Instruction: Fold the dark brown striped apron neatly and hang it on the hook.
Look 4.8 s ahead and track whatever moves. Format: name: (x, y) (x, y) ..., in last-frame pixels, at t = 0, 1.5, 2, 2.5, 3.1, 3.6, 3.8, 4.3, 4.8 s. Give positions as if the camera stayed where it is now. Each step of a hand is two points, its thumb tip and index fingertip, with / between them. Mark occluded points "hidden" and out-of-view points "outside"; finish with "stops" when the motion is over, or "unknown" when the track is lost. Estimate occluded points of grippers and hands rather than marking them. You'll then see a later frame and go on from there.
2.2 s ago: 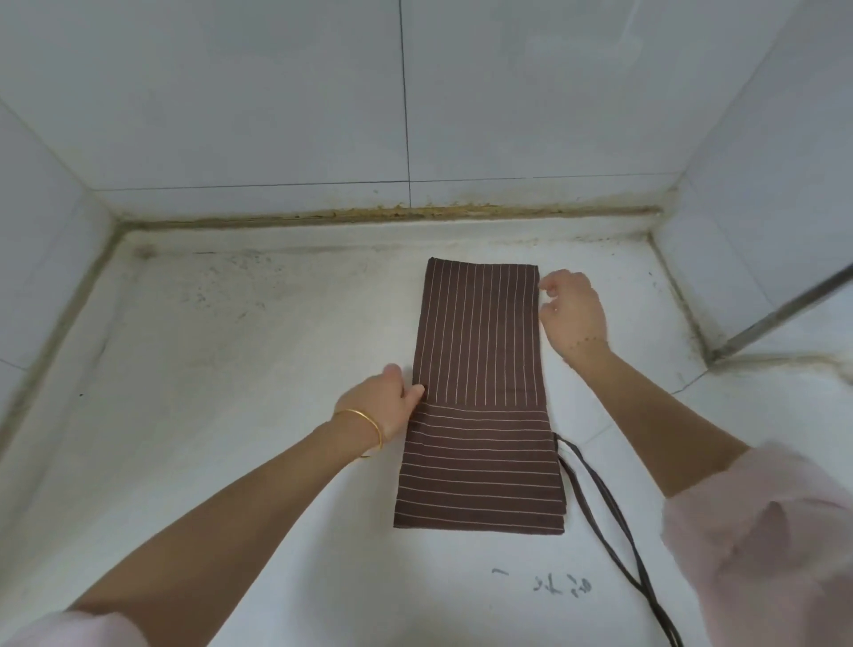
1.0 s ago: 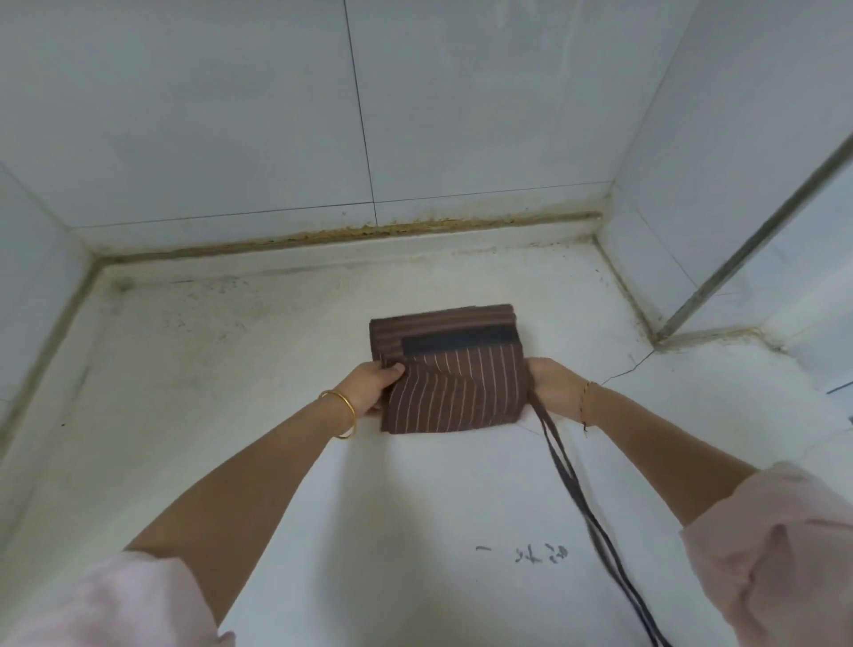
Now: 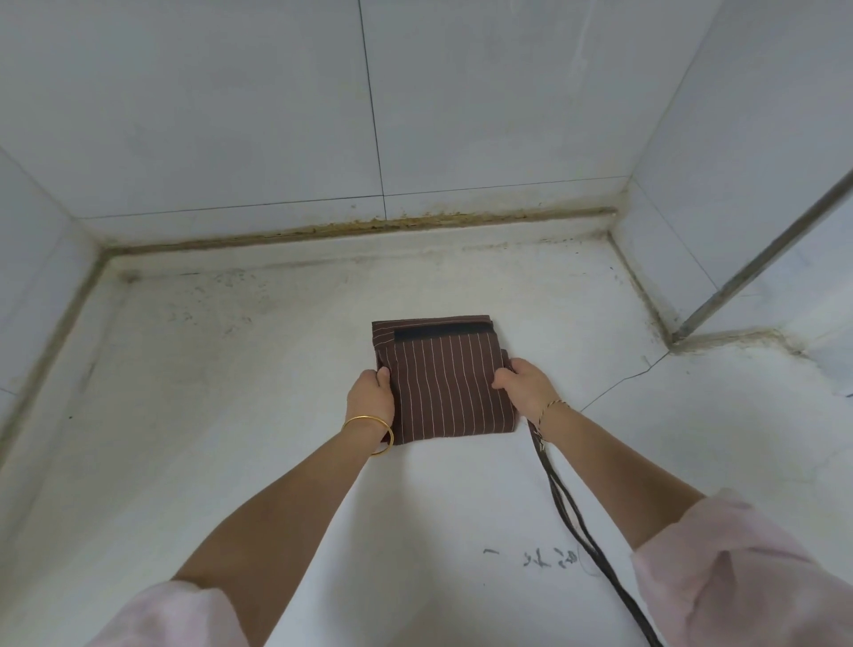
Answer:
dark brown striped apron: (445, 380) (448, 421) (450, 275) (457, 387) (456, 426) (449, 454) (444, 463) (456, 428) (464, 412)
left hand: (376, 367)/(381, 384) (429, 382)/(415, 352) (411, 292)/(415, 281) (429, 428)/(435, 399) (418, 397)/(400, 398) (463, 417)/(437, 405) (456, 425)/(437, 419) (443, 391)/(451, 405) (463, 363)/(471, 377)
right hand: (496, 380)/(492, 379) (456, 390)/(453, 348) (494, 294)/(482, 257) (495, 419)/(486, 385) (484, 385)/(499, 382) (528, 379)/(520, 376) (551, 419)/(527, 414) (493, 417)/(486, 434) (483, 417)/(479, 404)

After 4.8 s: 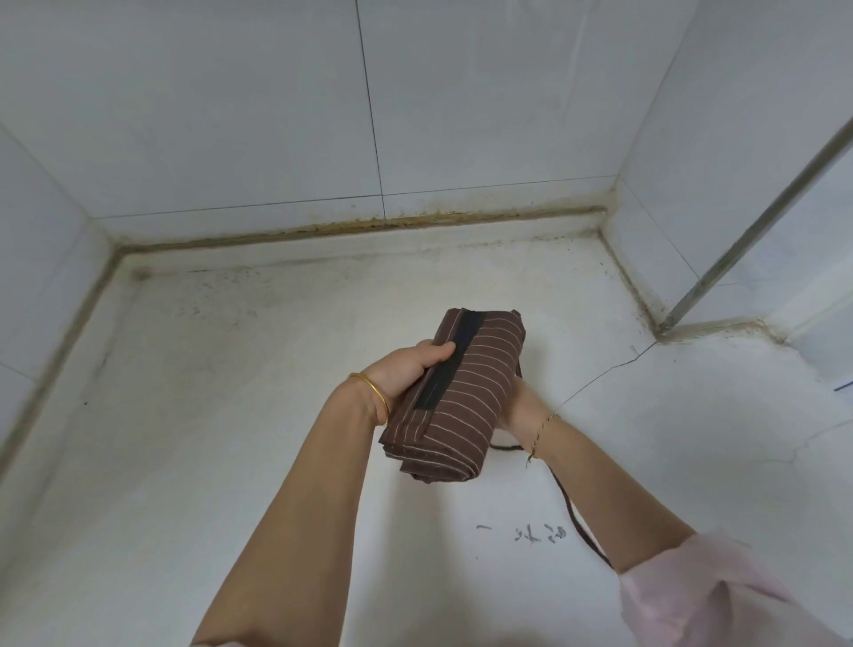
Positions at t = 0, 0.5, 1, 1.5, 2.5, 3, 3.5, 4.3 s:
dark brown striped apron: (457, 394) (431, 376) (464, 310) (478, 352) (449, 442) (455, 434) (461, 433) (463, 406)
left hand: (455, 345)/(464, 359) (425, 332)/(419, 333) (426, 305)/(437, 309) (442, 325)/(433, 335) (475, 402)/(472, 392) (451, 363)/(460, 378) (451, 364)/(445, 353) (470, 363)/(464, 359)
right hand: (476, 400)/(472, 387) (490, 347)/(486, 360) (448, 383)/(445, 411) (470, 329)/(469, 341) (469, 384)/(476, 402) (482, 377)/(471, 369) (463, 378)/(457, 378) (476, 362)/(476, 366)

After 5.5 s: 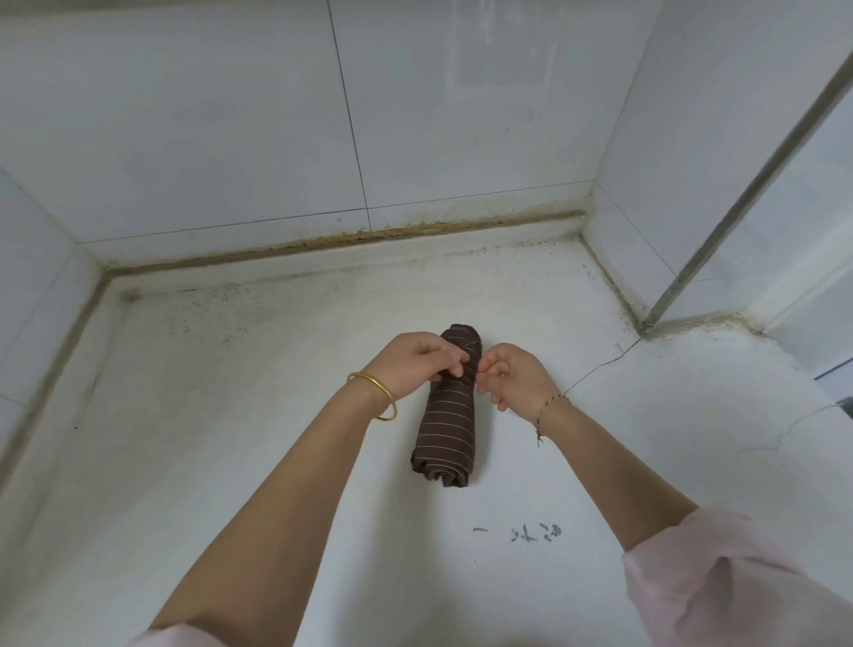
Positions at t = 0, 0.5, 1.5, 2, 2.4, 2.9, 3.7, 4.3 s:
dark brown striped apron: (449, 407) (440, 412) (437, 421) (446, 424) (451, 406) (457, 398) (458, 393) (449, 402)
left hand: (458, 352)/(464, 371) (453, 366)/(466, 358) (452, 349)/(448, 360) (447, 356)/(434, 344) (441, 366)/(449, 337) (436, 356)/(445, 332) (438, 367)/(447, 367) (424, 355)/(428, 361)
right hand: (478, 380)/(478, 373) (472, 371)/(474, 363) (458, 376)/(464, 358) (460, 371)/(457, 369) (468, 362)/(459, 360) (470, 360)/(463, 367) (474, 372)/(483, 363) (482, 374)/(503, 368)

